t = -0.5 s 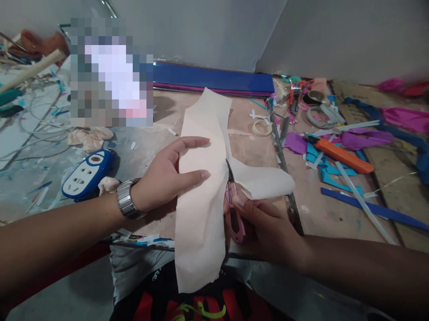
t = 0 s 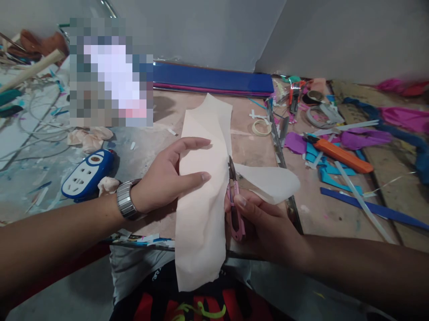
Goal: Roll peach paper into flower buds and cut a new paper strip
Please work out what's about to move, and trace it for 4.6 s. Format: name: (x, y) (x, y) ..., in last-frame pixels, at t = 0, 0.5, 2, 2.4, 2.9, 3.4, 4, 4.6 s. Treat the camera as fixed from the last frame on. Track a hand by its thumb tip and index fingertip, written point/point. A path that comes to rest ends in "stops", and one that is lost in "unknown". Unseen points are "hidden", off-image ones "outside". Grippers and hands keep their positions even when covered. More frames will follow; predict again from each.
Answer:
peach paper sheet: (204, 189) (203, 186) (202, 186) (203, 190) (201, 190) (200, 185) (200, 178) (199, 178)
pink thread snips: (235, 198) (232, 203) (233, 202) (234, 200) (231, 200) (231, 204) (229, 204) (226, 202)
left hand: (211, 175)/(209, 146) (207, 161)/(206, 141) (211, 168)/(208, 142) (216, 178)/(214, 144) (215, 177)/(209, 139) (210, 170)/(201, 131) (208, 176)/(201, 127) (204, 168)/(196, 119)
right hand: (234, 195)/(225, 211) (230, 198)/(223, 214) (233, 200)/(222, 213) (234, 199)/(221, 211) (231, 202)/(219, 213) (229, 203)/(223, 217) (224, 199)/(227, 215) (221, 202)/(225, 215)

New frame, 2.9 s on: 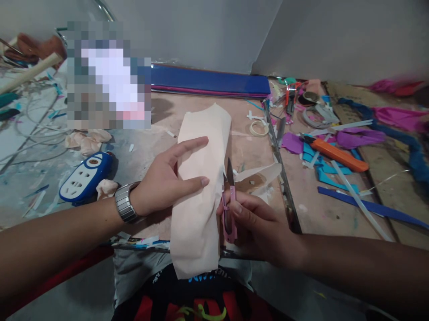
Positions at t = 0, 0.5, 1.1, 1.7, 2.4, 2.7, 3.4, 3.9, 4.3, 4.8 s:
peach paper sheet: (200, 191) (199, 187) (199, 179) (197, 179) (196, 182) (196, 178) (196, 180) (198, 181) stops
pink thread snips: (230, 201) (229, 204) (227, 205) (225, 203) (224, 204) (224, 205) (221, 211) (225, 207) stops
left hand: (213, 178)/(207, 140) (208, 172)/(199, 133) (206, 177)/(199, 129) (202, 169)/(194, 121) (204, 173)/(198, 125) (202, 174)/(197, 123) (206, 175)/(199, 126) (201, 174)/(199, 126) (202, 173)/(200, 132) (202, 170)/(196, 131)
right hand: (229, 202)/(218, 214) (228, 204)/(222, 218) (223, 199)/(226, 216) (220, 202)/(224, 215) (222, 204)/(216, 216) (222, 205)/(216, 218) (217, 215)/(216, 227) (221, 206)/(219, 226) stops

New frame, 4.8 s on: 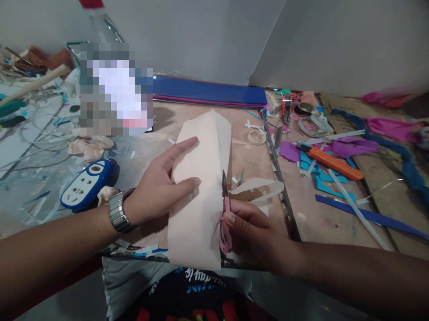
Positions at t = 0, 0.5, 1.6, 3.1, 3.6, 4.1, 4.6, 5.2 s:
left hand: (202, 178)/(196, 140) (205, 184)/(200, 143) (207, 185)/(200, 143) (207, 182)/(205, 144) (209, 179)/(207, 153) (209, 182)/(202, 142) (208, 185)/(204, 142) (210, 185)/(201, 135)
right hand: (222, 213)/(222, 235) (224, 212)/(223, 230) (223, 211)/(224, 232) (225, 211)/(226, 233) (226, 214)/(228, 243) (225, 214)/(224, 242) stops

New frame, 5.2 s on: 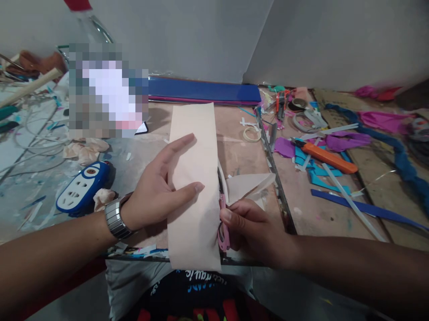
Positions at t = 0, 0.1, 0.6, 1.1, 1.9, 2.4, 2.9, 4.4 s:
peach paper sheet: (195, 187) (194, 187) (197, 184) (188, 177) (180, 181) (171, 179) (170, 174) (174, 170)
pink thread snips: (223, 211) (223, 211) (224, 204) (213, 190) (209, 189) (200, 200) stops
left hand: (205, 184)/(194, 134) (205, 184)/(192, 129) (203, 183)/(203, 146) (189, 161)/(184, 130) (177, 148)/(178, 126) (173, 144)/(167, 119) (174, 142)/(152, 96) (166, 141)/(178, 126)
right hand: (219, 211)/(221, 240) (219, 211)/(221, 240) (221, 209)/(225, 233) (207, 198)/(210, 203) (203, 186)/(201, 198) (194, 193)/(193, 209) (197, 206)/(196, 212) (196, 204)/(190, 205)

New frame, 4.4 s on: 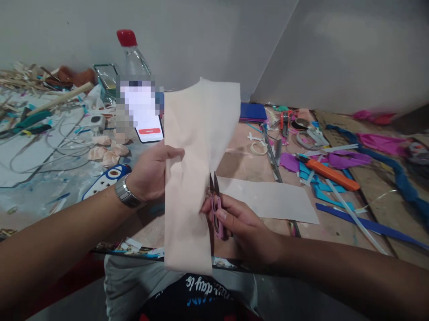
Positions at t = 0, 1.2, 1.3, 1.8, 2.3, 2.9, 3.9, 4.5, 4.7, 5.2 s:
peach paper sheet: (192, 177) (192, 177) (193, 178) (196, 180) (197, 181) (197, 182) (200, 182) (197, 180) stops
pink thread snips: (217, 205) (216, 199) (216, 200) (219, 200) (220, 200) (219, 199) (221, 195) (220, 193) stops
left hand: (189, 151)/(197, 138) (191, 154)/(190, 119) (190, 155)/(201, 138) (203, 168)/(203, 135) (202, 170)/(204, 136) (201, 171)/(204, 135) (203, 173)/(205, 137) (202, 171)/(204, 135) stops
right hand: (213, 208)/(205, 210) (210, 206)/(206, 194) (211, 206)/(207, 200) (214, 204)/(214, 206) (213, 201)/(212, 203) (213, 202)/(209, 200) (216, 199)/(213, 198) (214, 198)/(214, 198) (214, 198)/(213, 199) (216, 196)/(211, 195)

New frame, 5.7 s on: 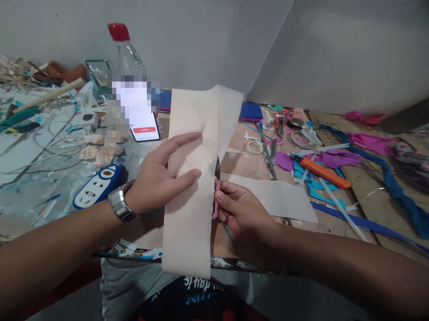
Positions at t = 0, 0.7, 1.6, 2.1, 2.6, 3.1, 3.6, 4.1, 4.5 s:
right hand: (210, 191)/(207, 193) (213, 191)/(208, 188) (212, 187)/(210, 183) (212, 186)/(211, 185) (215, 184)/(214, 187) (217, 186)/(210, 180) (215, 186)/(212, 181) stops

